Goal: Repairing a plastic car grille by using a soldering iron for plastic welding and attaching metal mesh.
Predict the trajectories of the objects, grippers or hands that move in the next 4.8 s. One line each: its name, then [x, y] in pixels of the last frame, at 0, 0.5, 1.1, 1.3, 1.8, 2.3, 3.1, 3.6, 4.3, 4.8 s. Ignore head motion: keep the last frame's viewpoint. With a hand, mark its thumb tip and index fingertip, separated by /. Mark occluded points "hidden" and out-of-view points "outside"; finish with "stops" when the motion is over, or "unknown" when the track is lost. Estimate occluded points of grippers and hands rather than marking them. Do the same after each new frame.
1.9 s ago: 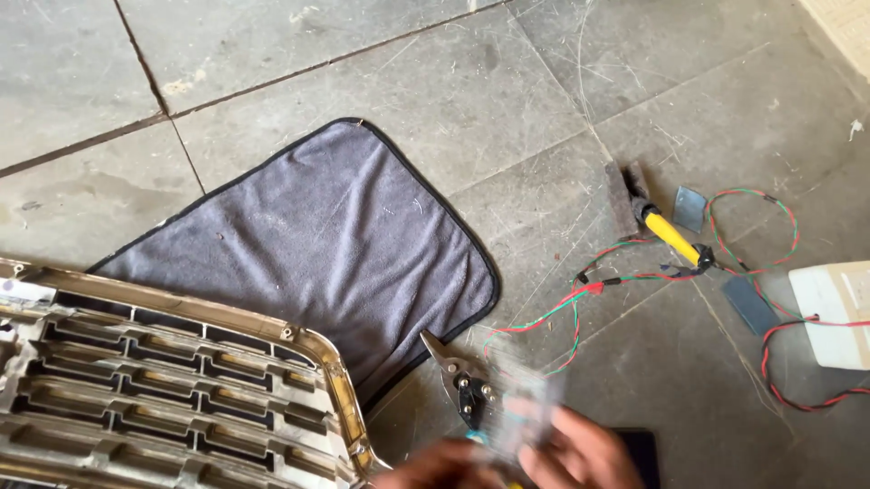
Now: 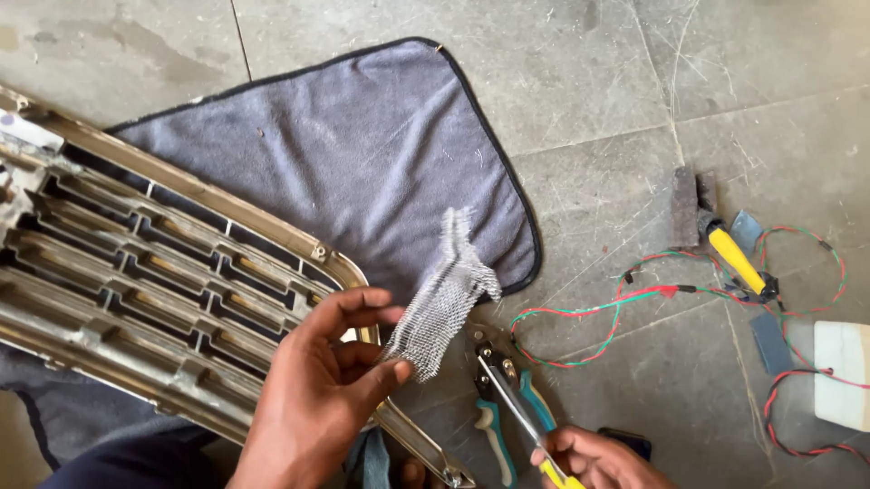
yellow-handled scissors: hidden [487, 446] [482, 422] [482, 413] [476, 422] [476, 410] [477, 407] [484, 411] [490, 416] [511, 422]
large wire mesh piece: [442, 302] [463, 348] [445, 335] [471, 334] [463, 328] [468, 330] [468, 328] [466, 330] [463, 334] [471, 309]
left hand: [404, 365]/[394, 299] [427, 393]/[403, 306] [435, 359]/[420, 329] [426, 357]/[425, 344] [432, 361]/[425, 343] [434, 364]/[427, 345] [437, 364]/[428, 343] [436, 367]/[431, 349] [411, 359]/[407, 330] [409, 356]/[413, 335]

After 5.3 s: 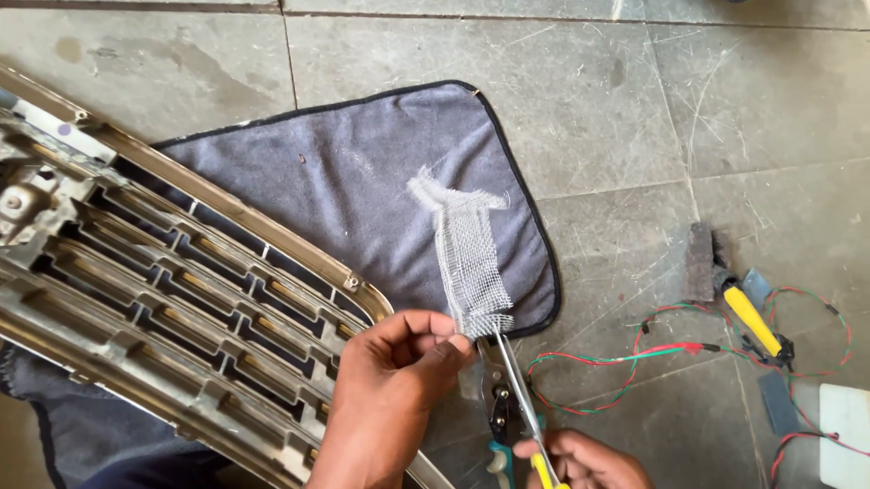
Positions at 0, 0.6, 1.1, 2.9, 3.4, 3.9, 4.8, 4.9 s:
yellow-handled scissors: [537, 435] [533, 434] [530, 425] hidden hidden [782, 487] [469, 347] [461, 338]
large wire mesh piece: [469, 261] [471, 274] [473, 280] [478, 289] hidden hidden [723, 420] [723, 420]
small wire mesh patch: hidden hidden hidden hidden hidden [487, 406] [457, 247] [454, 243]
left hand: [459, 343]/[461, 338] [485, 358]/[476, 355] [493, 371]/[488, 366] [448, 358]/[450, 356] [555, 485]/[562, 473] [481, 418]/[473, 373] [446, 235]/[429, 225] [446, 233]/[432, 223]
right hand: [559, 476]/[525, 441] [545, 472]/[511, 442] [538, 471]/[505, 419] unknown

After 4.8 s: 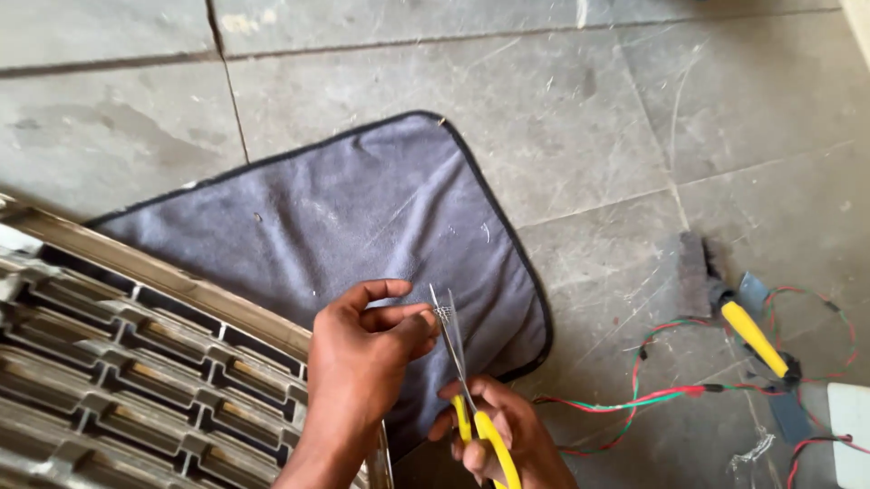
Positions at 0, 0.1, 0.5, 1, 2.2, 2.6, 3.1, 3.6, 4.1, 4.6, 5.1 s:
yellow-handled scissors: [466, 394] [458, 386] [465, 377] [460, 376] [487, 300] [473, 294] [480, 293] stops
small wire mesh patch: [438, 314] [434, 309] [430, 309] [425, 310] [407, 296] [408, 331] [396, 372] [409, 384] [419, 393] [400, 398] [397, 393]
left hand: [423, 305]/[404, 290] [424, 303]/[407, 286] [423, 302]/[405, 288] [423, 301]/[405, 287] [396, 290]/[378, 274] [389, 328]/[374, 284] [377, 367]/[383, 302] [357, 389]/[355, 305] [336, 391]/[349, 365] [350, 400]/[377, 377] [370, 398]/[391, 390]
right hand: [460, 443]/[445, 397] [449, 426]/[439, 389] [453, 405]/[435, 373] [446, 402]/[431, 373] [486, 322]/[500, 287] [473, 312]/[469, 291] [426, 374]/[412, 378] [442, 374]/[432, 384] [435, 397]/[428, 400] [420, 403]/[414, 411] [419, 398]/[416, 413]

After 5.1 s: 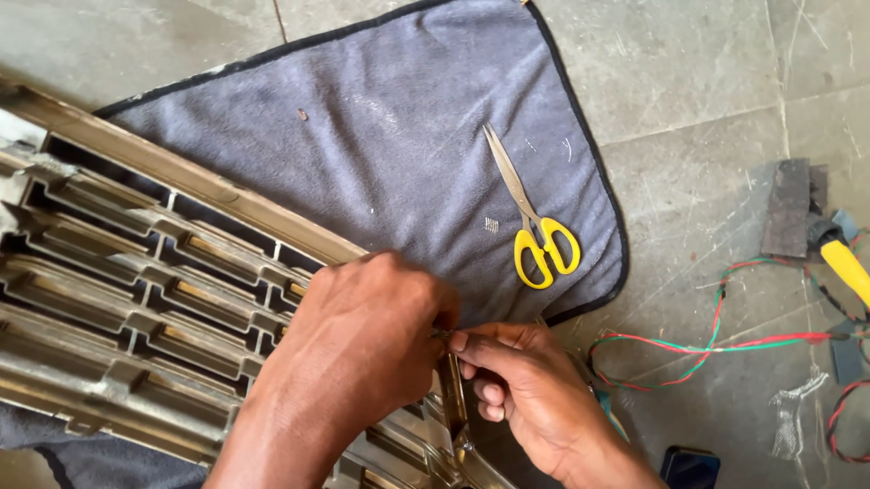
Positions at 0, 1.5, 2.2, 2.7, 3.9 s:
right hand: [466, 340]/[462, 355] [449, 426]/[452, 354] [451, 426]/[449, 358] [450, 429]/[445, 364] [455, 421]/[448, 359]

